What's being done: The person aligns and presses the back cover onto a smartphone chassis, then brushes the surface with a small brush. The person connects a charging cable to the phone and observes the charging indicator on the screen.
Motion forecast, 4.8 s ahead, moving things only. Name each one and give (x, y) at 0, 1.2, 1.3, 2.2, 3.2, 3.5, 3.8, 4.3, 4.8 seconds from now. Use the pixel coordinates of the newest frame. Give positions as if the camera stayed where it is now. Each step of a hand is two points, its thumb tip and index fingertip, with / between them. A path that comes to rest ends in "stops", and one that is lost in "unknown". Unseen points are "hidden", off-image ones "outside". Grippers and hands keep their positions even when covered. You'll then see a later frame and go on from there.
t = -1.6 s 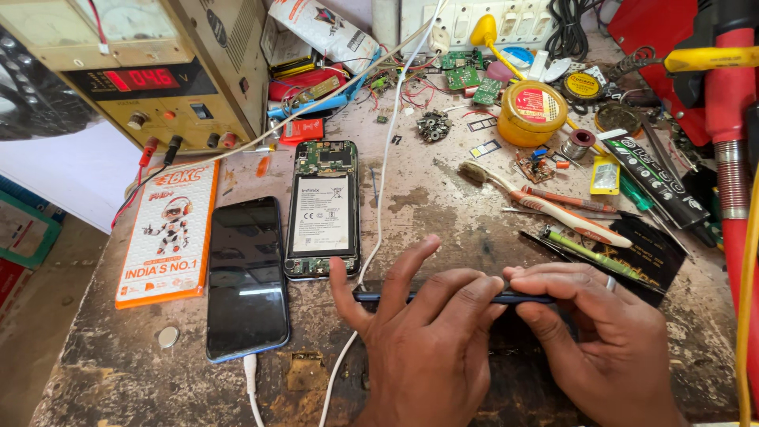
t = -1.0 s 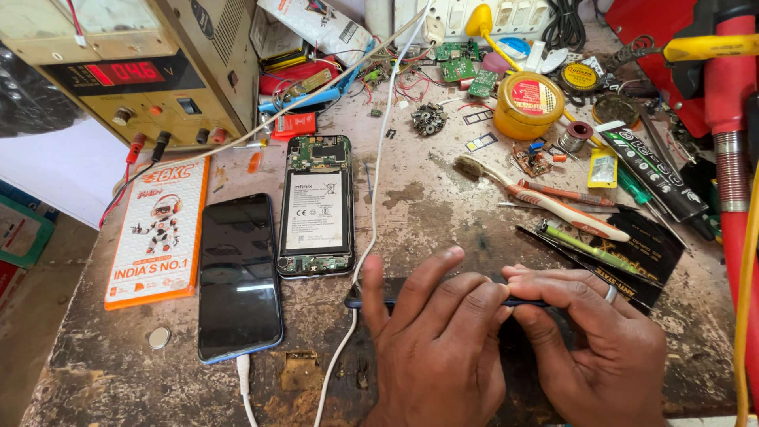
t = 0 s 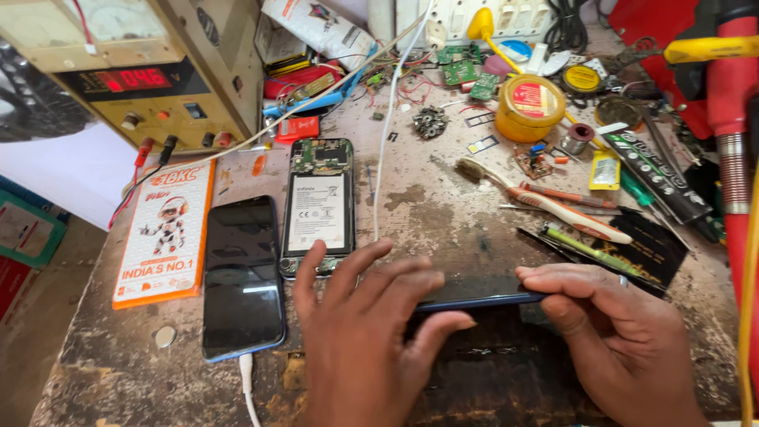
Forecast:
dark blue smartphone with back cover: (457, 294) (502, 216) (485, 234) (455, 290) (451, 285) (457, 284) (457, 286) (458, 281) (461, 292)
left hand: (471, 320)/(439, 275) (434, 239)/(434, 214) (453, 260)/(433, 214) (438, 306)/(431, 278) (438, 293)/(435, 274) (441, 292)/(435, 273) (446, 297)/(442, 272) (447, 288)/(443, 269) (448, 289)/(445, 272)
right hand: (546, 303)/(535, 281) (529, 246)/(524, 212) (524, 239)/(528, 215) (467, 299)/(472, 271) (460, 283)/(462, 271) (469, 293)/(470, 263) (472, 290)/(479, 265) (469, 278)/(475, 264) (468, 280)/(474, 268)

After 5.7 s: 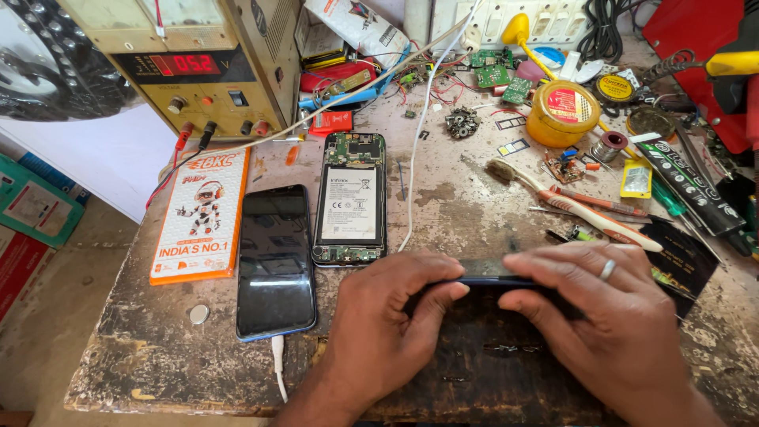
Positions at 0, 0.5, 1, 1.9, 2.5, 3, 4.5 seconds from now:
dark blue smartphone with back cover: (492, 276) (510, 281) (525, 281) (529, 278) (523, 274) (488, 249) (497, 265)
left hand: (460, 289)/(456, 269) (505, 299)/(500, 272) (499, 295)/(495, 273) (498, 297)/(495, 275) (499, 311)/(444, 191) (416, 272)/(420, 222) (400, 301)/(399, 264)
right hand: (507, 296)/(519, 264) (526, 286)/(532, 264) (530, 305)/(539, 261) (548, 299)/(553, 273) (567, 288)/(574, 266) (572, 279)/(581, 235) (558, 275)/(555, 237)

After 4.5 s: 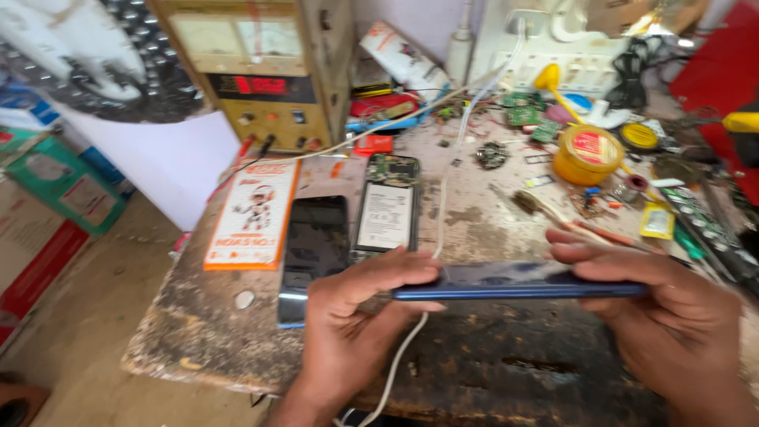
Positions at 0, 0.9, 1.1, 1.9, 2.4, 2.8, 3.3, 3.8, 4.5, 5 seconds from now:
dark blue smartphone with back cover: (519, 282) (417, 228) (429, 167) (410, 175) (410, 174) (408, 177) (408, 178) (391, 171) (277, 136) (241, 189)
black-screen smartphone with light blue edge: (314, 255) (314, 255) (314, 255) (314, 255) (314, 255) (314, 255) (314, 255) (314, 255) (314, 255) (325, 294)
white charging cable: (406, 342) (406, 342) (406, 342) (406, 342) (406, 342) (406, 342) (406, 342) (406, 342) (406, 342) (454, 328)
small SIM card tray: (538, 180) (538, 180) (538, 180) (537, 169) (480, 199) (477, 207) (481, 208) hidden hidden hidden
left hand: (428, 306)/(431, 271) (446, 246)/(426, 212) (454, 191)/(445, 168) (413, 170)/(416, 154) (437, 183)/(417, 160) (445, 188)/(415, 162) (450, 190)/(413, 162) (434, 181)/(396, 161) (279, 120)/(292, 112) (233, 183)/(238, 171)
right hand: (576, 299)/(575, 263) (544, 226)/(540, 209) (549, 180)/(565, 175) (523, 184)/(547, 164) (501, 206)/(519, 185) (492, 216)/(515, 202) (484, 220)/(512, 208) (457, 242)/(456, 225) outside/(369, 374) (371, 344)/(391, 319)

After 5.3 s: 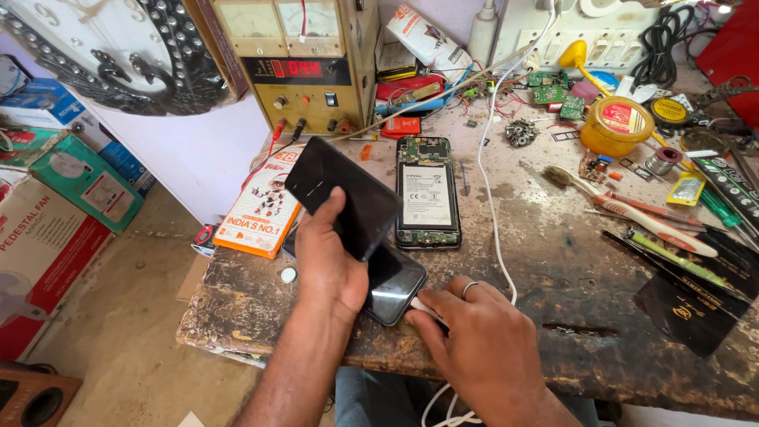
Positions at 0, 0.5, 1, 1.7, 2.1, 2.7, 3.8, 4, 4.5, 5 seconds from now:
dark blue smartphone with back cover: (344, 198) (339, 196) (348, 196) (271, 134) (230, 257) (331, 240) (522, 205) (491, 200) (509, 207) (487, 191)
black-screen smartphone with light blue edge: (374, 273) (372, 272) (376, 277) (384, 247) stops
white charging cable: (512, 291) (512, 284) (515, 284) (559, 288) (565, 287) (563, 284) (593, 319) (583, 345) (595, 345) (593, 365)
orange and white BKC screen protector pack: (263, 204) (288, 192) stops
left hand: (340, 188)/(340, 177) (336, 189)/(328, 174) (342, 190)/(340, 174) (264, 145)/(263, 122) (218, 253)/(226, 207) (327, 241)/(336, 189) (577, 278)/(529, 179) (481, 174)/(534, 170) (451, 167)/(536, 174) (450, 166)/(515, 168)
right hand: (414, 314)/(426, 296) (415, 315)/(424, 304) (416, 316)/(421, 302) (558, 329)/(553, 310) (564, 333)/(564, 316) (525, 328)/(523, 303) (605, 243)/(594, 253) (590, 263)/(555, 261) (571, 277)/(570, 254) (551, 277)/(556, 256)

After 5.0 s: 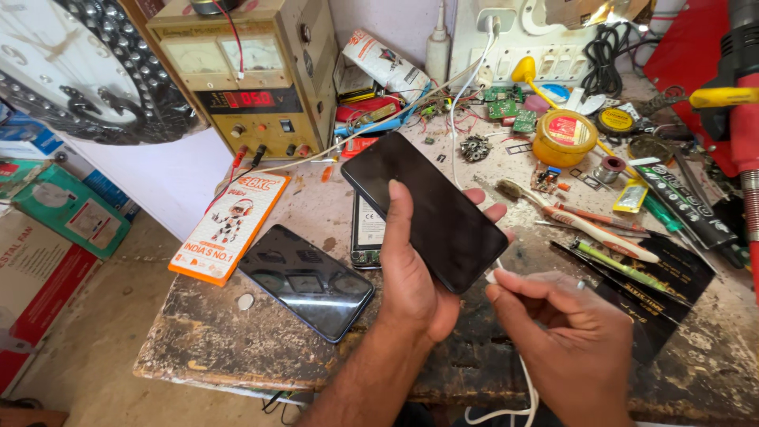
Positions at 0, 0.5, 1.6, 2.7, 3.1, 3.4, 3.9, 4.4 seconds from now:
dark blue smartphone with back cover: (427, 211) (418, 216) (429, 221) (447, 241) (469, 244) (484, 225) (501, 258) (496, 251)
white charging cable: (528, 380) (523, 396) (516, 377) (517, 368) (510, 380) (508, 385) (518, 378) (549, 356)
left hand: (386, 190)/(455, 187) (357, 189)/(432, 180) (385, 209)/(485, 221) (465, 255)/(398, 160) (424, 148)/(426, 171) (591, 268)/(513, 155) (360, 180)/(316, 137) (371, 309)/(309, 243)
right hand: (497, 292)/(501, 271) (501, 294)/(502, 274) (505, 307)/(496, 298) (493, 296)/(470, 283) (526, 267)/(470, 256) (553, 240)/(491, 215) (558, 247)/(499, 242) (550, 218)/(506, 231)

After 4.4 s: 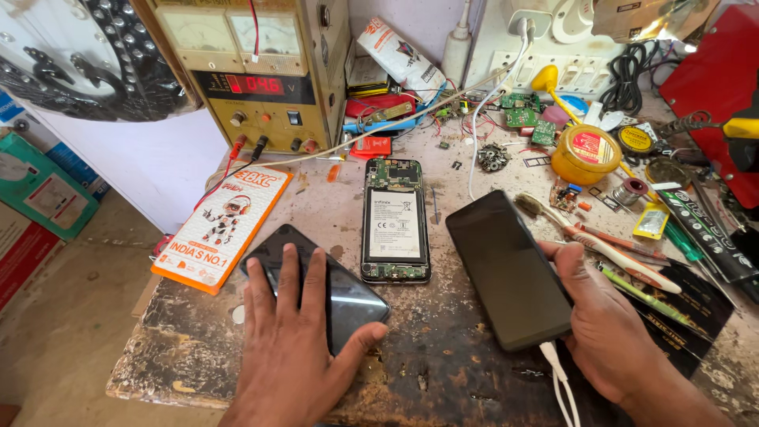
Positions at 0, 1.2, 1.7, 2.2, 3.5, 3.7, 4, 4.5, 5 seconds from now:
dark blue smartphone with back cover: (510, 270) (487, 281) (482, 273) (490, 253) (492, 265) (493, 249) (497, 246) stops
black-screen smartphone with light blue edge: (315, 288) (330, 298) stops
white charging cable: (562, 387) (582, 385) (522, 384) (561, 306) (528, 237) (557, 309) (562, 311) stops
left hand: (377, 327)/(312, 250) (429, 230)/(436, 208) (427, 215)/(438, 192) (432, 202)/(448, 174) (436, 204)/(447, 177) (436, 198)/(448, 162) (438, 208)/(448, 154) (439, 236)/(447, 154) (433, 240)/(448, 157)
right hand: (574, 243)/(520, 250) (516, 278)/(514, 263) (478, 372)/(542, 236) (477, 352)/(581, 238) (473, 353)/(572, 232) (471, 343)/(585, 228) (474, 342)/(603, 235) (473, 339)/(609, 232) (472, 338)/(609, 230)

